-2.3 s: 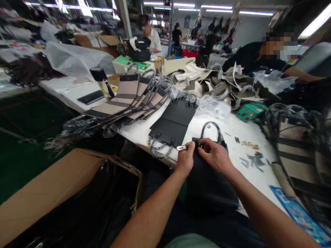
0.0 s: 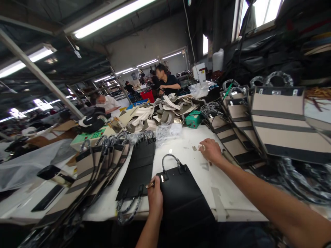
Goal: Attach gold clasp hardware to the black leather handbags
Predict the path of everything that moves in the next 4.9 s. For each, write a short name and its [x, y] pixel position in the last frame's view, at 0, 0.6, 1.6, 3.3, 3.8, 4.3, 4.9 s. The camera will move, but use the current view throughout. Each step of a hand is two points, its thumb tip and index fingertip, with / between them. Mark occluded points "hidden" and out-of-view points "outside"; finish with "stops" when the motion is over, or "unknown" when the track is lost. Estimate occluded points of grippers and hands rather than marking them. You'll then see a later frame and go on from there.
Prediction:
black leather handbag panel with handle: [184, 203] [185, 204] [185, 206] [174, 180] [178, 201] [182, 203] [182, 203]
small gold clasp: [201, 147] [169, 171] [167, 176] [168, 183] [167, 179] stops
left hand: [157, 177]/[158, 177] [170, 179]/[169, 173] [167, 178]/[167, 175] [175, 184]/[170, 178] [169, 180]/[170, 177] stops
right hand: [201, 147]/[200, 145] [172, 167]/[171, 167] [170, 175]/[167, 173] unknown

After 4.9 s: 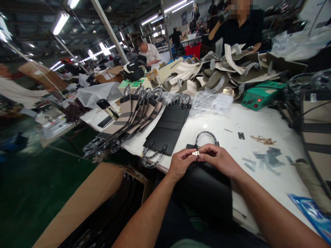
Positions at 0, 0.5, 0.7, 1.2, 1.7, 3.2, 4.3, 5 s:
black leather handbag panel with handle: [205, 186] [204, 185] [205, 186] [205, 186] [204, 186] [203, 185] [199, 182] [199, 182]
small gold clasp: [196, 153] [193, 153] [194, 156] [194, 151] [198, 151] [212, 156] [203, 154] [203, 155]
left hand: [197, 157]/[197, 151] [196, 157]/[197, 151] [197, 158]/[197, 153] [195, 154]/[195, 149] [193, 153]/[195, 150] [189, 146]/[199, 154] [185, 145]/[197, 154] [186, 146]/[198, 155]
right hand: [200, 156]/[198, 154] [198, 153]/[197, 155] [198, 154]/[197, 157] [199, 151]/[195, 148] [202, 151]/[202, 153] [214, 160]/[213, 154] [207, 158]/[199, 154] [205, 157]/[202, 153]

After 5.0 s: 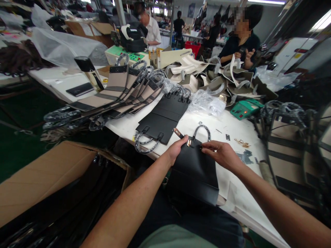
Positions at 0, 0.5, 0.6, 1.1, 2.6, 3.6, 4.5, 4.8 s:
black leather handbag panel with handle: [195, 171] [195, 172] [195, 172] [195, 171] [194, 154] hidden [198, 150] [198, 152]
small gold clasp: [202, 147] hidden hidden hidden [195, 139] hidden [200, 139] [199, 140]
clear plastic bag: [208, 103] [208, 103] [208, 103] [208, 103] [206, 101] [211, 102] [207, 106] [215, 101]
white wrapped hardware bundle: hidden hidden hidden hidden [219, 102] [221, 103] [213, 107] [219, 103]
left hand: [187, 137]/[198, 147] [188, 137]/[198, 147] [188, 137]/[197, 147] [187, 137]/[197, 146] [184, 129]/[182, 136] unknown
right hand: [204, 150]/[201, 146] [201, 150]/[199, 150] [201, 151]/[198, 150] [201, 149]/[197, 148] [203, 109]/[206, 104] [218, 112]/[218, 110] [225, 100]/[226, 102] [236, 85]/[233, 90]

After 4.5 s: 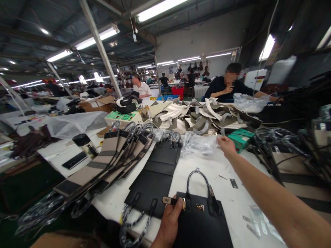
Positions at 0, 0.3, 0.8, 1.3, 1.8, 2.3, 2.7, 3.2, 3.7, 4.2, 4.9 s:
black leather handbag panel with handle: [202, 227] [202, 232] [200, 240] [201, 242] [200, 237] [199, 232] [199, 231] [199, 230] [201, 236] [203, 243] outside
clear plastic bag: [202, 146] [206, 143] [219, 162] [219, 163] [218, 162] [218, 162] [219, 161] [220, 163] [222, 163] [230, 156] [199, 206]
white wrapped hardware bundle: [208, 147] [210, 145] [217, 160] [217, 162] [216, 160] [215, 159] [216, 159] [217, 160] [218, 159] [226, 149] [200, 194]
right hand: [216, 139]/[218, 139] [218, 127]/[218, 130] [229, 149]/[226, 145] [218, 171]/[211, 157] [215, 165]/[212, 149] [216, 170]/[208, 152] [218, 173]/[207, 157] [220, 172]/[212, 159] [220, 171]/[214, 159] [223, 154]/[222, 145] [210, 180]/[206, 187]

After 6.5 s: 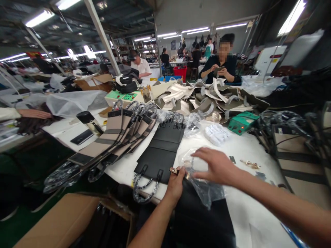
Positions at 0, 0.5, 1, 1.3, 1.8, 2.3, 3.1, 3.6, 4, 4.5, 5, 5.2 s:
black leather handbag panel with handle: [203, 214] [204, 210] [204, 210] [204, 213] [204, 207] [203, 196] [203, 193] [203, 194] stops
clear plastic bag: [204, 178] [216, 144] [223, 129] [218, 133] [200, 173] stops
right hand: [195, 168]/[192, 153] [222, 127]/[219, 131] [231, 114]/[227, 116] [225, 119]/[222, 121] [192, 175]/[186, 166] [223, 129]/[223, 128] [221, 130]/[220, 132] [221, 130]/[221, 129] [227, 123]/[226, 123] [231, 132]/[226, 133] [218, 135]/[218, 135] [218, 134]/[219, 137]

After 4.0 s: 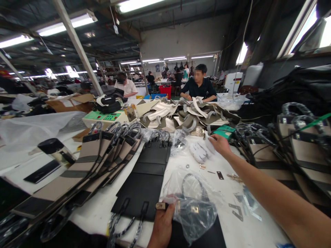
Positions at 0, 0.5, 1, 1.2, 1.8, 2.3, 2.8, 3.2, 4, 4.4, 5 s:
white wrapped hardware bundle: [200, 150] [201, 149] [198, 149] [199, 150] [201, 147] [202, 149] [202, 149] [204, 150] [202, 150] [206, 144] [201, 149]
right hand: [210, 138]/[209, 138] [216, 147]/[211, 148] [204, 150]/[205, 151] [204, 150]/[205, 153] [209, 140]/[207, 141] [214, 146]/[213, 144] [216, 143]/[212, 144] [220, 147]/[218, 147] [218, 145]/[216, 146] [219, 133]/[218, 132] [213, 156]/[211, 152]

